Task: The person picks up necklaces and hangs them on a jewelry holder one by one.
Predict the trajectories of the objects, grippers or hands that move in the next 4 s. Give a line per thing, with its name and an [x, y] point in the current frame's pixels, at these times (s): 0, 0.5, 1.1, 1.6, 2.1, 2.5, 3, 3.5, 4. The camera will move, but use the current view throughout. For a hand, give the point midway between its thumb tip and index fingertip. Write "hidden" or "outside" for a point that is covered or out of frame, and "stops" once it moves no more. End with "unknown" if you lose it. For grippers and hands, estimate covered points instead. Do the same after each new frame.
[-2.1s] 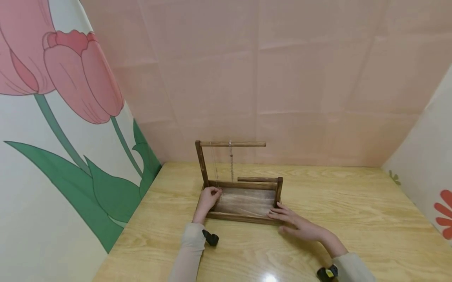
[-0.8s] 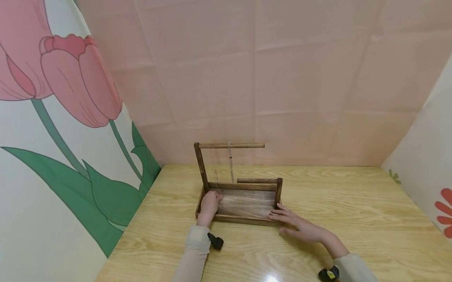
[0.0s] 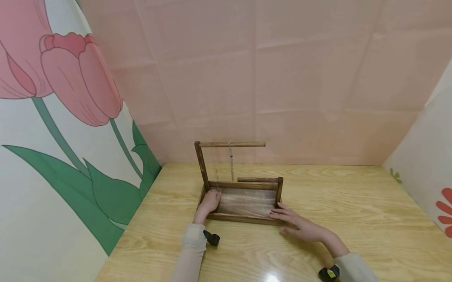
thin chain necklace with pearl pendant: hidden hidden hidden hidden [210, 204] [210, 204] [210, 203] [214, 200] [220, 195]
left hand: [229, 197] [228, 191] [229, 187] [231, 185] [233, 183] [233, 183] [232, 180] [232, 178] [233, 174]

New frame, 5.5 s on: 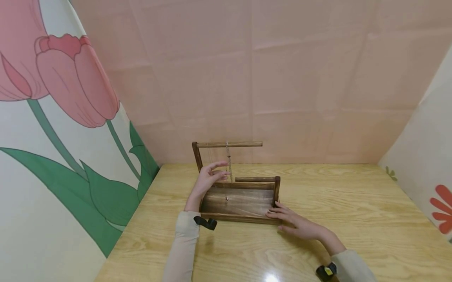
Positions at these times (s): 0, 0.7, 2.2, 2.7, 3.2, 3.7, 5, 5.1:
thin chain necklace with pearl pendant: [226, 186] [229, 183] [236, 180] [238, 178] [244, 173] [246, 176] [254, 170] [255, 169]
left hand: [235, 168] [238, 165] [246, 163] [249, 161] [254, 156] [257, 160] [266, 152] [266, 151]
right hand: [282, 221] [282, 222] [280, 228] [279, 229] [281, 224] [278, 231] [280, 227] [280, 227]

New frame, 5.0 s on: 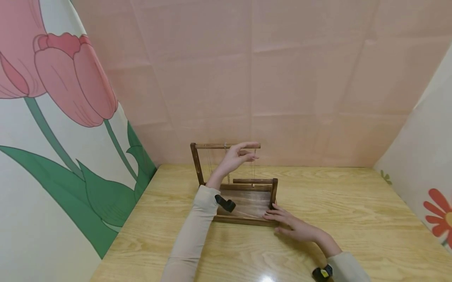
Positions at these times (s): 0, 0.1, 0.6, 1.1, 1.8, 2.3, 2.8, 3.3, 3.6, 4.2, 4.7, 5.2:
thin chain necklace with pearl pendant: [254, 168] [254, 167] [255, 168] [256, 166] [259, 163] [256, 164] [253, 164] [250, 164] [248, 165] [246, 167] [244, 168] [243, 169]
left hand: [265, 149] [265, 149] [268, 148] [271, 147] [272, 144] [268, 144] [263, 143] [260, 145] [258, 146] [255, 148] [253, 151] [252, 154]

